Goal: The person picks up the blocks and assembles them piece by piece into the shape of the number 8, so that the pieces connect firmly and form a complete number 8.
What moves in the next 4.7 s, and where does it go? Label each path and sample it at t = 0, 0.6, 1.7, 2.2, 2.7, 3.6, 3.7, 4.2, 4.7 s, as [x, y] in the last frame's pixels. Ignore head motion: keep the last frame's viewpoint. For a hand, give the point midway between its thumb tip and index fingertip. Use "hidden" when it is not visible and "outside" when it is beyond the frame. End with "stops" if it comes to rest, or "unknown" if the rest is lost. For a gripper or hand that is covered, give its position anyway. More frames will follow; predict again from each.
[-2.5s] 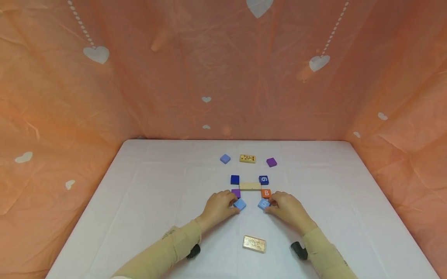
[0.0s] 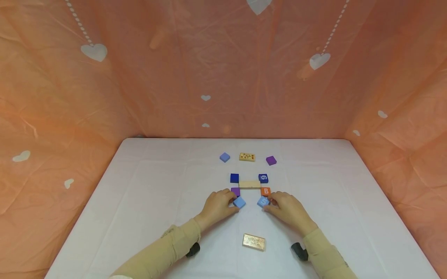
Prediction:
wooden tile with pale print: [254, 242] [254, 242] [254, 242] [254, 242] [255, 227] [253, 212] stops
right hand: [263, 206] [262, 209] [255, 236] [255, 240] [256, 228] [255, 212] [255, 211] stops

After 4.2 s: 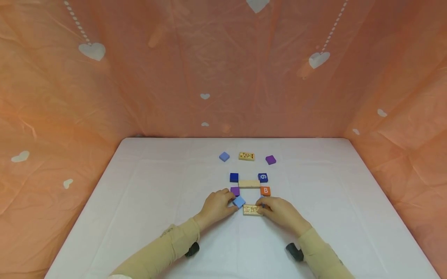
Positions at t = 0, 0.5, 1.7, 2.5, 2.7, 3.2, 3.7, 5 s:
purple square block: [270, 160] [270, 160] [270, 160] [270, 160] [271, 160] [271, 160] [263, 163] [258, 169]
right hand: [254, 209] [254, 207] [271, 164] [271, 156] [272, 156] [271, 157] [264, 160] [257, 167]

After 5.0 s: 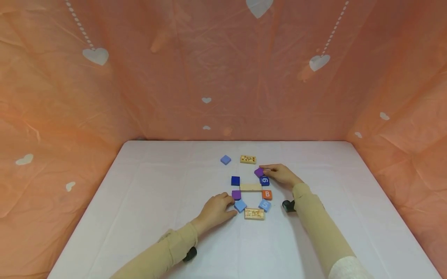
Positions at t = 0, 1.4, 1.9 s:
left hand: [233, 208] [219, 159] [220, 159]

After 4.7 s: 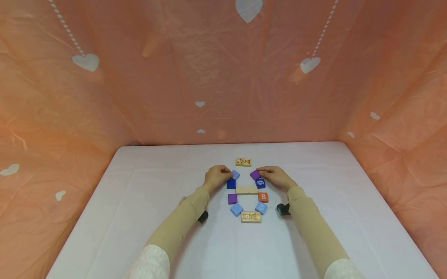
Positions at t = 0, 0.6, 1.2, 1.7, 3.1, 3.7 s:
right hand: [255, 172] [256, 172] [252, 164] [248, 158] [248, 165] [248, 167]

